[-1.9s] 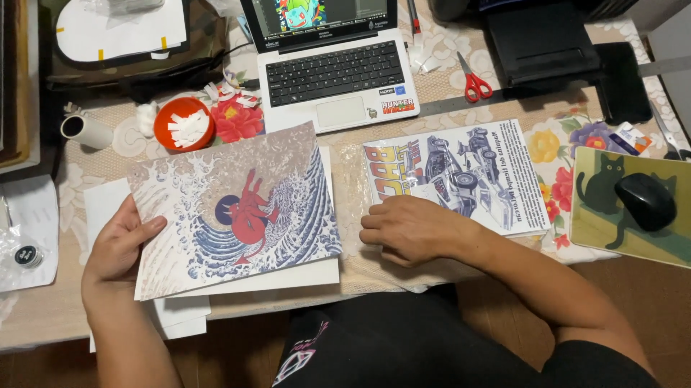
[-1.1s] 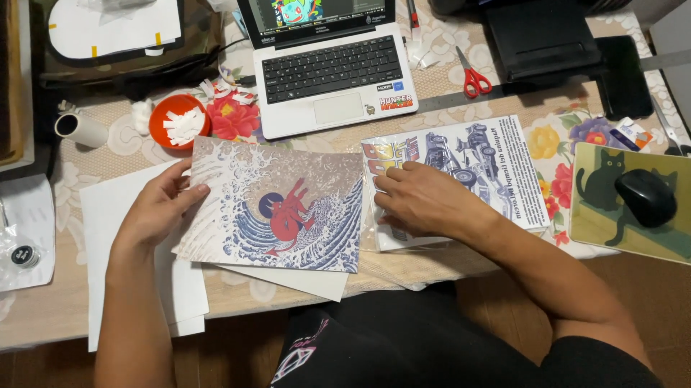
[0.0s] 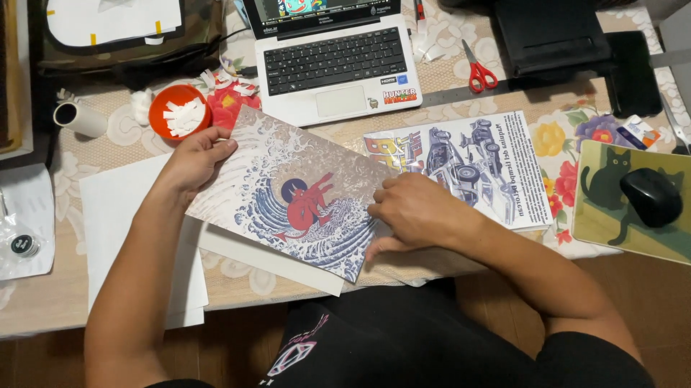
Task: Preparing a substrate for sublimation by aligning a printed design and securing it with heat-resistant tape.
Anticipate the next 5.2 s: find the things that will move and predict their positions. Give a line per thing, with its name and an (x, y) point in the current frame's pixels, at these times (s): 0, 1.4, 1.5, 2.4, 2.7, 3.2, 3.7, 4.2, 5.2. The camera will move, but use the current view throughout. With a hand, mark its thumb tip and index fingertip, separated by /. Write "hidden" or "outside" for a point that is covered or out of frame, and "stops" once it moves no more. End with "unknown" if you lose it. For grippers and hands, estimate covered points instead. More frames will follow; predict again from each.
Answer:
wave and red creature print: (294, 196) (293, 189) (293, 190) (298, 187) (299, 189) (309, 195) (344, 194) (396, 187) (451, 177)
left hand: (230, 141)/(234, 135) (210, 164)/(213, 157) (208, 164)/(212, 156) (216, 161)/(219, 150) (216, 164)/(220, 154) (217, 177)/(226, 169) (260, 177)/(272, 175) (310, 181)/(317, 180) (359, 185)/(361, 185)
right hand: (367, 263)/(389, 221) (372, 241)/(375, 237) (371, 240)/(375, 239) (366, 248)/(378, 247) (363, 250)/(380, 248) (364, 255)/(363, 252) (364, 247)/(366, 239) (361, 250)/(354, 245) (358, 243)/(353, 241)

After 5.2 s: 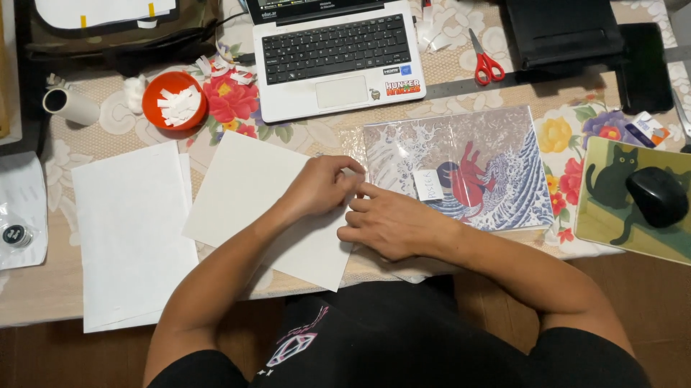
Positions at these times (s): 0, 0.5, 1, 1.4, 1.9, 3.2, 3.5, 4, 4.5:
wave and red creature print: (453, 172) (439, 181) stops
glossy cream blank sheet: (265, 203) (280, 212) (285, 214) (269, 198) (282, 192) (300, 202) (304, 199) (268, 194) (277, 191)
left hand: (358, 178)/(360, 177) (249, 180)/(210, 155) (247, 176)/(214, 165) (205, 148)/(202, 149) (209, 161)/(204, 156) (236, 185)/(233, 169) (241, 182)/(239, 168) (197, 182)/(190, 165) (187, 190)/(203, 171)
right hand: (356, 237)/(351, 235) (347, 255)/(368, 231) (346, 250)/(377, 235) (337, 248)/(369, 235) (332, 245)/(363, 233) (348, 269)/(367, 251) (347, 269)/(369, 250) (348, 264)/(367, 247) (345, 254)/(366, 243)

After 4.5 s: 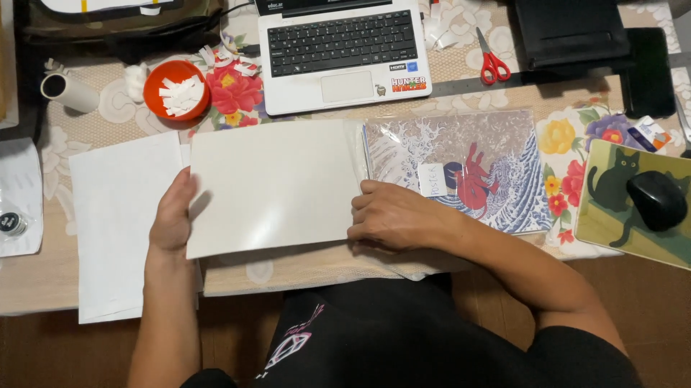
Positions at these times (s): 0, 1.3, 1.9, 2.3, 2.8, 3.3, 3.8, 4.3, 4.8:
glossy cream blank sheet: (281, 186) (289, 175) (297, 194) (282, 176) (270, 165) (305, 190) (351, 166) hidden hidden
left hand: (190, 183)/(206, 163) (305, 207)/(298, 203) (344, 232)/(336, 217) (240, 227)/(240, 201) (117, 169)/(192, 145) (232, 202)/(225, 196) (334, 205)/(339, 188) (353, 194)/(362, 197) (361, 180)/(379, 194)
right hand: (349, 251)/(370, 240) (347, 264)/(364, 252) (343, 259)/(358, 247) (344, 258)/(363, 248) (344, 257)/(361, 246) (347, 257)/(365, 248) (341, 258)/(360, 248) (340, 263)/(349, 241) (512, 180)/(555, 151)

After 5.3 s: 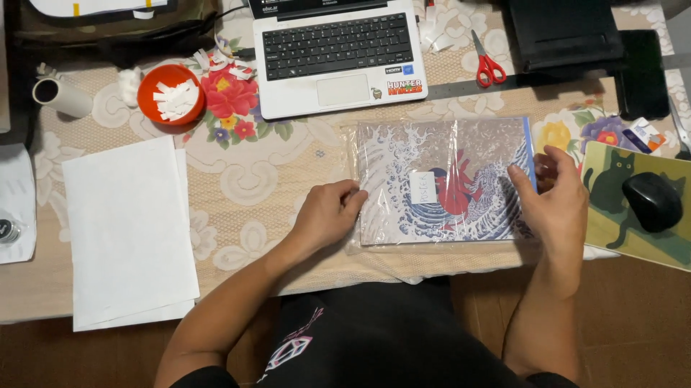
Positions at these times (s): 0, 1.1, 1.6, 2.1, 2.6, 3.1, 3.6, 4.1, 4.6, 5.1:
wave and red creature print: (445, 181) (440, 129) (398, 87) (364, 107) (465, 171) (467, 162) (480, 165) stops
clear plastic sleeve of prints: (438, 181) (435, 125) (402, 79) (366, 99) (457, 171) (457, 162) (469, 165) stops
white sheet with taped transfer paper: (130, 231) (130, 231) (130, 231) (130, 231) (130, 231) (130, 231) (128, 230) (129, 229) (131, 226) (154, 207)
left hand: (365, 193)/(350, 213) (338, 126)/(340, 119) unknown
right hand: (515, 168)/(547, 149) (535, 134)/(544, 123) (487, 147)/(484, 142) (433, 180)/(435, 168) (532, 145)/(533, 128) (522, 127)/(547, 104) (414, 240)/(407, 221) (403, 244)/(398, 225) (408, 241)/(405, 230) (400, 228)/(389, 208)

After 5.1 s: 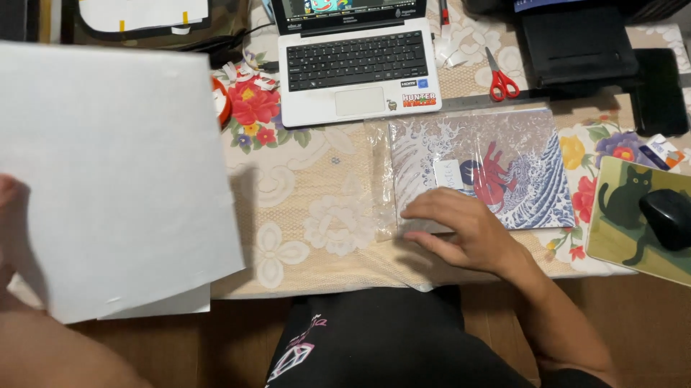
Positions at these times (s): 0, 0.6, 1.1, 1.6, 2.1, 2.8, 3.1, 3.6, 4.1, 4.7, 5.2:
white sheet with taped transfer paper: (175, 211) (305, 107) (340, 94) (316, 96) (342, 98) (324, 110) (323, 101) (343, 103) (331, 98) (365, 100) hidden
small white tape strip: hidden hidden hidden hidden hidden (375, 152) (383, 168) (378, 177) (384, 182) (396, 169) (389, 163)
right hand: (409, 234)/(399, 215) (385, 145)/(392, 119) (413, 125)/(431, 108) (394, 169)/(418, 166) (399, 173)/(398, 168) (396, 174)/(412, 176) (387, 160)/(392, 168) (397, 172)/(401, 187) (402, 184)/(416, 203) (402, 184)/(420, 200) (390, 174)/(414, 194)

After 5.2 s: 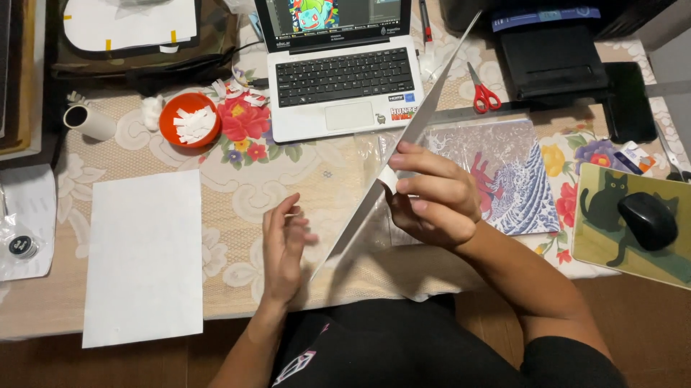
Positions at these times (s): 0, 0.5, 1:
white sheet with taped transfer paper: (399, 151) (340, 203) (324, 194)
small white tape strip: (388, 179) (347, 184) (340, 182)
left hand: (306, 238)/(294, 197) (287, 230)/(290, 252) (245, 211)/(252, 222)
right hand: (389, 190)/(414, 209) (359, 199)/(377, 207) (360, 189)/(386, 194)

